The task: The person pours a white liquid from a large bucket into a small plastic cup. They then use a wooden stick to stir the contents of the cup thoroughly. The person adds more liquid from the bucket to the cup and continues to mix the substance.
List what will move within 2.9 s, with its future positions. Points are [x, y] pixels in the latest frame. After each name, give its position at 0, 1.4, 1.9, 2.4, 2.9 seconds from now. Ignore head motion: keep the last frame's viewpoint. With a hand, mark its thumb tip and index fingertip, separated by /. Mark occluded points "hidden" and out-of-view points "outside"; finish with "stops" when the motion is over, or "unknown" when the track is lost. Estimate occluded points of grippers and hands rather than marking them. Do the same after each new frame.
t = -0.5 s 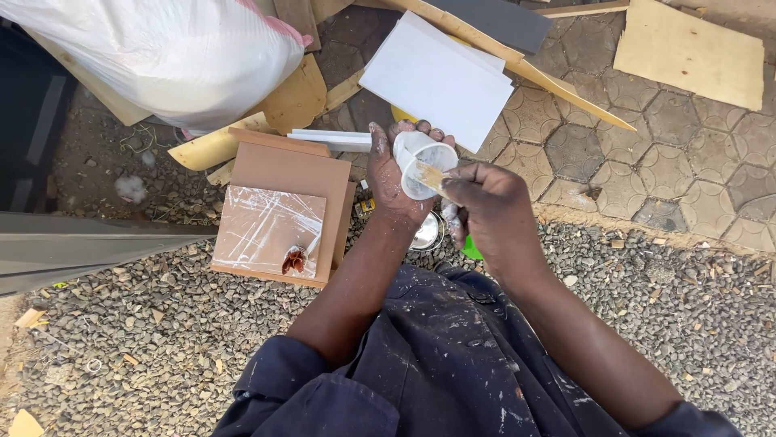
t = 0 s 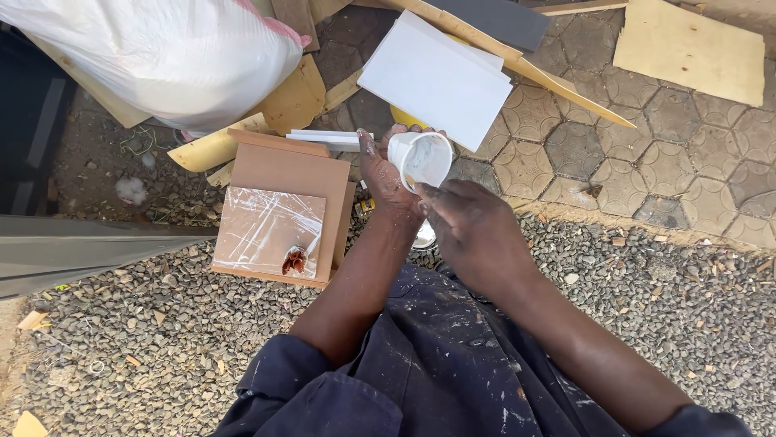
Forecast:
small white plastic cup: [422, 160] [417, 152] [432, 165] [456, 178] [453, 169]
wooden stirring stick: [413, 185] [408, 157] [426, 160] [462, 170] [446, 177]
left hand: [363, 132]/[407, 127] [368, 125]/[399, 123] [385, 133]/[420, 131] [410, 150]/[444, 148] [408, 138]/[449, 142]
right hand: [437, 203]/[420, 189] [430, 188]/[407, 175] [443, 160]/[455, 156] [461, 176]/[450, 175] [479, 176]/[465, 171]

